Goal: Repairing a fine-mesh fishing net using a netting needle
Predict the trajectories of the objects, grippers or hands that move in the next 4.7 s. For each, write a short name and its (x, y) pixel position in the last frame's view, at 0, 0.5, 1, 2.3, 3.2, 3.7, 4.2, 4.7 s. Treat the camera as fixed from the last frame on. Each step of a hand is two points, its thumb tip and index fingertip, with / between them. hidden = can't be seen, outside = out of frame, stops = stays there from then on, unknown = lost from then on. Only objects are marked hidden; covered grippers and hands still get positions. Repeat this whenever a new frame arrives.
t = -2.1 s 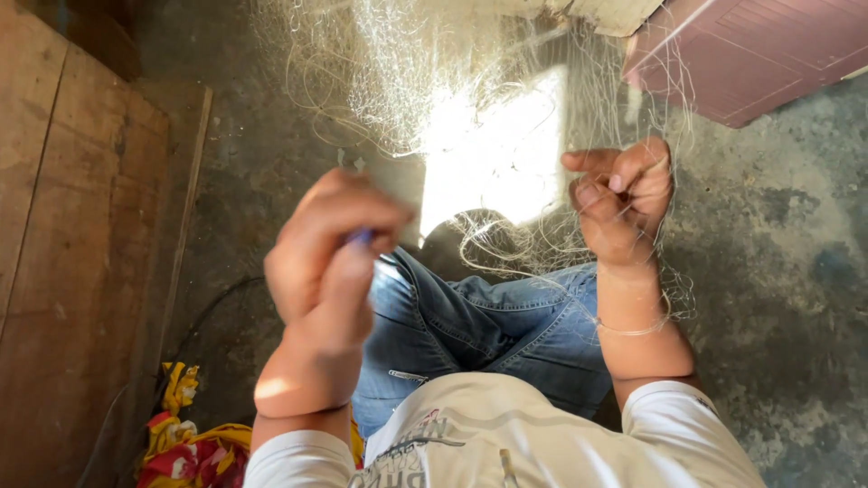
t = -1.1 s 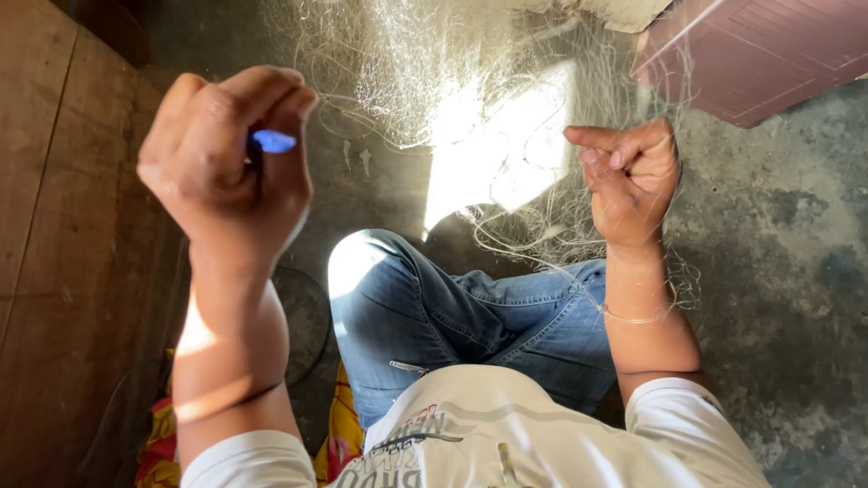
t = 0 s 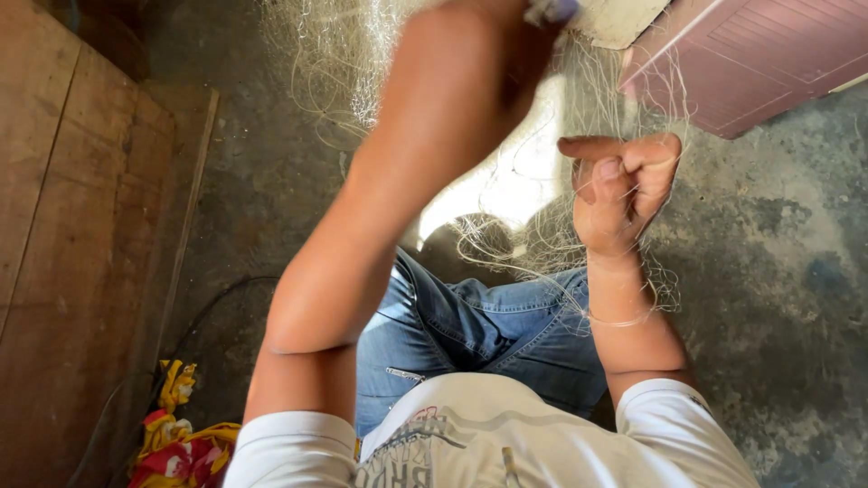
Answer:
blue netting needle: (559, 9) (515, 133) (546, 102) (286, 181) (471, 339) (494, 242) (522, 159) (483, 196)
fine-mesh fishing net: (563, 88) (522, 82) (532, 67) (513, 104) (514, 103) (535, 99) (544, 94) (542, 102)
left hand: (583, 60)/(575, 42) (513, 134)/(508, 128) (549, 121)/(550, 95) (287, 159)/(283, 142) (471, 322)/(501, 319) (512, 235)/(533, 216) (572, 168)/(570, 173) (531, 199)/(531, 204)
right hand: (606, 166)/(620, 175) (608, 170)/(617, 179) (596, 177)/(604, 182) (620, 188)/(624, 191) (619, 161)/(604, 164) (754, 186)/(726, 189) (752, 218)/(713, 210) (755, 206)/(707, 212)

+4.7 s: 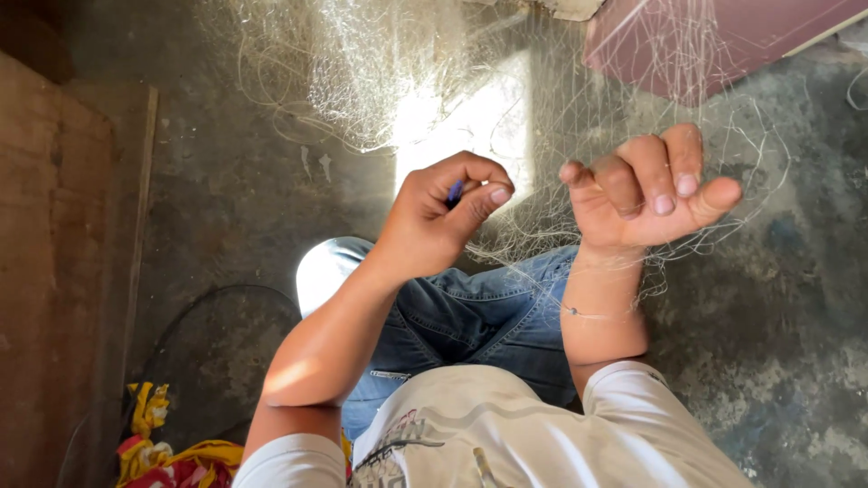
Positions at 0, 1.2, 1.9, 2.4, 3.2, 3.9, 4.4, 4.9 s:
blue netting needle: (454, 192) (414, 272) (579, 427) (560, 408) (548, 166) (560, 169) (184, 397) (571, 348)
fine-mesh fishing net: (509, 88) (520, 92) (516, 95) (515, 88) (519, 84) (535, 78) (500, 94) (490, 99)
left hand: (505, 192)/(505, 197) (450, 254)/(463, 230) (577, 421)/(613, 440) (587, 434)/(604, 432) (537, 158)/(540, 139) (557, 178)/(563, 153) (275, 342)/(240, 332) (533, 338)/(552, 335)
right hand: (731, 187)/(683, 195) (706, 202)/(667, 198) (651, 203)/(654, 189) (614, 206)/(631, 189) (606, 226)/(626, 208) (619, 230)/(627, 213) (616, 213)/(634, 199) (562, 212)/(591, 191)

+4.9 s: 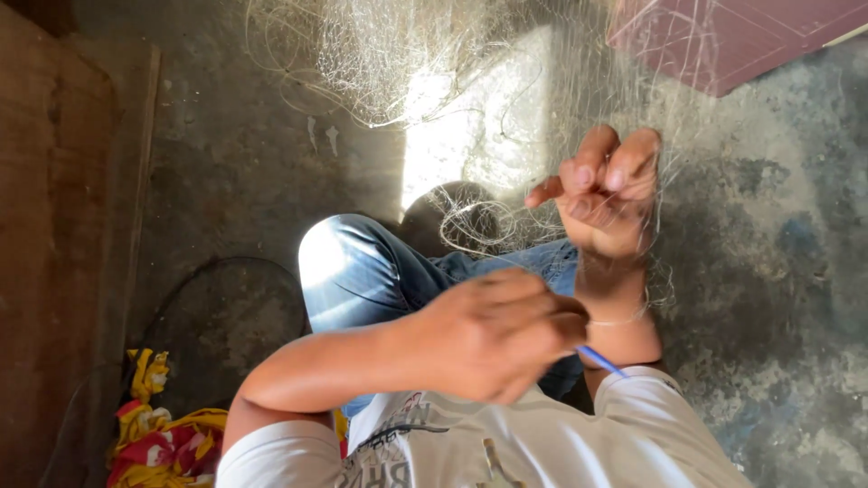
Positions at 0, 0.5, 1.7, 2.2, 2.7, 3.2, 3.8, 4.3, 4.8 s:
blue netting needle: (586, 352) (616, 331) (608, 267) (579, 287) (474, 275) (499, 258) (541, 320) (539, 322) (530, 328)
fine-mesh fishing net: (515, 75) (520, 76) (518, 74) (528, 71) stops
left hand: (547, 339)/(566, 337) (576, 321)/(609, 321) (589, 273)/(611, 236) (563, 291)/(577, 265) (441, 281)/(489, 252) (511, 263)/(523, 229) (543, 303)/(580, 300) (545, 308)/(577, 306) (537, 311)/(575, 311)
right hand: (584, 204)/(617, 183) (611, 211)/(632, 177) (634, 220)/(642, 193) (643, 210)/(640, 193) (640, 221)/(643, 197) (671, 210)/(654, 193) (682, 226)/(662, 201) (675, 229)/(653, 203) (671, 234)/(655, 208)

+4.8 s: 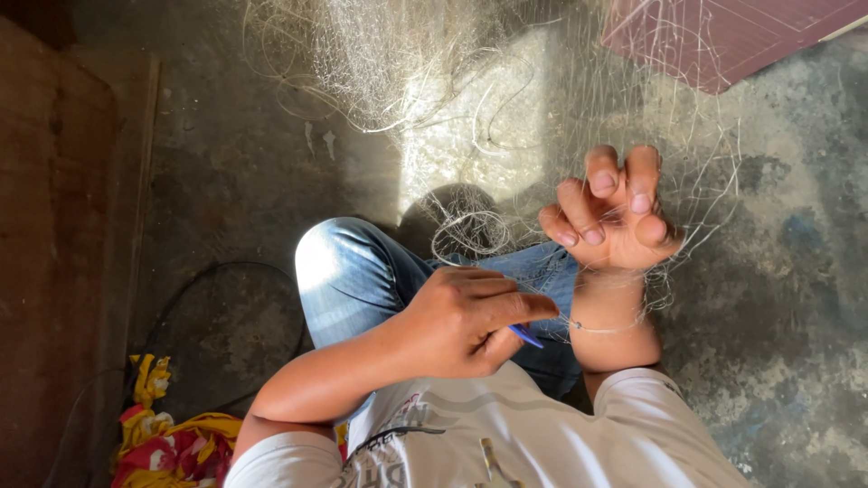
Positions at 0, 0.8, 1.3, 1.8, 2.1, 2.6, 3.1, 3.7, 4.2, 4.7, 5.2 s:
blue netting needle: (518, 331) (592, 380) (531, 122) (557, 150) (587, 164) (152, 178) (516, 365) (545, 178) (553, 176) (559, 189) (382, 121)
fine-mesh fishing net: (513, 79) (504, 75) (519, 62) (506, 76) (501, 71) (497, 81) (498, 81) (512, 80) (511, 78) (516, 73) (521, 72)
left hand: (525, 314)/(563, 313) (592, 392)/(629, 341) (496, 125)/(552, 96) (546, 155)/(544, 139) (563, 173)/(579, 136) (160, 190)/(161, 171) (491, 334)/(518, 327) (523, 198)/(539, 173) (534, 190)/(553, 167) (543, 199)/(562, 177) (391, 145)/(381, 105)
right hand: (658, 235)/(642, 210) (574, 206)/(621, 188) (669, 154)/(638, 177) (663, 173)/(631, 195) (626, 173)/(601, 198) (684, 211)/(641, 204) (582, 211)/(637, 199) (632, 240)/(637, 207) (630, 236)/(633, 210) (633, 240)/(628, 211) (582, 207)/(608, 193)

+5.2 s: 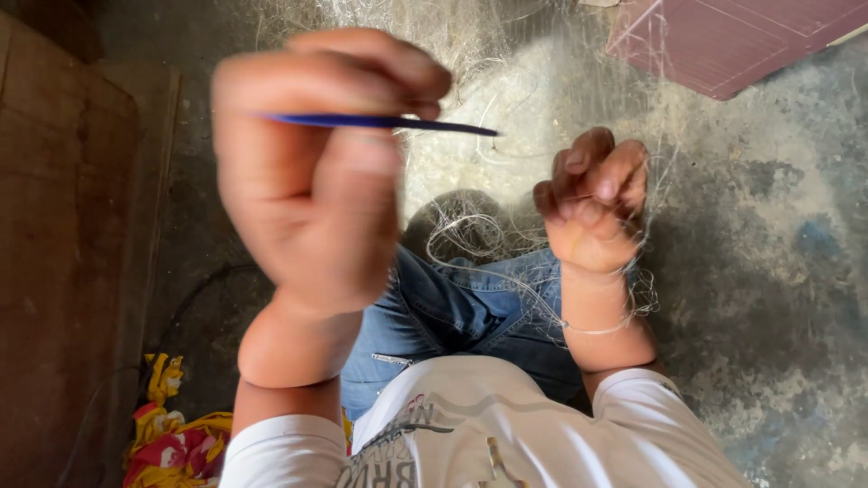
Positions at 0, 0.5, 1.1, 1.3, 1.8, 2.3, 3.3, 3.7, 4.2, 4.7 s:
blue netting needle: (380, 122) (48, 305) (540, 486) (526, 437) (548, 443) stops
fine-mesh fishing net: (518, 79) (518, 81) (508, 70) (510, 71) (510, 70) (510, 78) (496, 74) (504, 71) (493, 74) (502, 70)
metal nail clipper: (391, 359) (391, 359) hidden hidden hidden hidden (362, 282) (416, 223) (507, 141) (514, 135)
left hand: (380, 139)/(373, 105) (61, 321)/(12, 315) outside/(559, 479) outside (396, 368)/(401, 348) (376, 376)/(385, 348) (367, 294)/(354, 287) (418, 226)/(425, 216) (504, 146)/(506, 112) (510, 138)/(513, 110)
right hand: (580, 207)/(605, 194) (680, 220)/(619, 189) (653, 172)/(618, 157) (653, 173)/(616, 158) (645, 156)/(615, 147) (652, 149)/(630, 143) (635, 159)/(613, 153) (629, 164)/(606, 160) (633, 152)/(611, 156) (621, 160)/(606, 159)

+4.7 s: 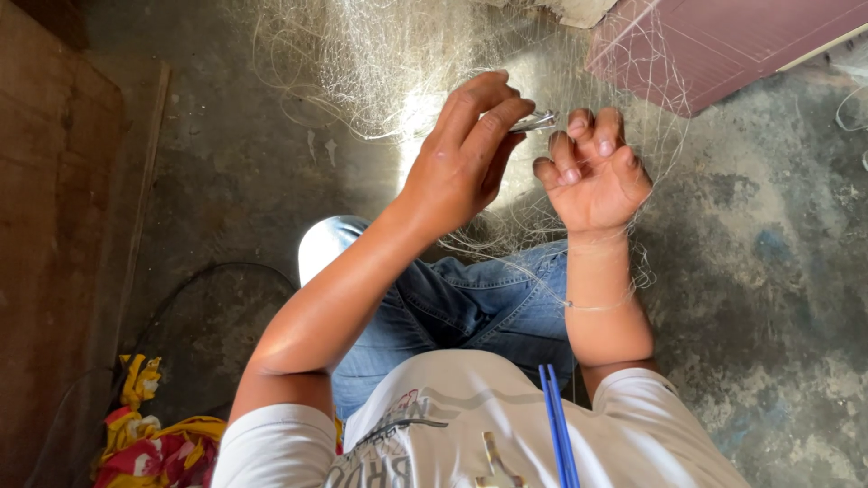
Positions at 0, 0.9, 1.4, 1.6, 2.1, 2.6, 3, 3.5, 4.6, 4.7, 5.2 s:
fine-mesh fishing net: (513, 68) (521, 65) (520, 66) (520, 65) (515, 66) (499, 76) (499, 79) (498, 81) (504, 85) (511, 85) (519, 117)
metal nail clipper: (532, 122) (535, 113) (533, 114) (533, 115) (529, 112) (519, 123) (529, 150) (530, 150) (484, 188) (434, 259) (406, 378)
left hand: (521, 129)/(527, 102) (522, 115)/(530, 95) (520, 116)/(528, 98) (521, 117)/(528, 99) (519, 113)/(526, 100) (515, 136)/(516, 119) (535, 139)/(539, 137) (534, 136)/(540, 137) (486, 211)/(482, 161) (441, 277)/(439, 233) (403, 388)/(406, 377)
right hand: (621, 153)/(606, 153) (614, 153)/(598, 155) (612, 152)/(597, 154) (612, 152)/(596, 154) (607, 151)/(592, 153) (609, 150)/(594, 153) (614, 147)/(595, 153) (612, 148)/(592, 156) (645, 167)/(612, 152) (659, 174)/(620, 151) (656, 157)/(594, 129)

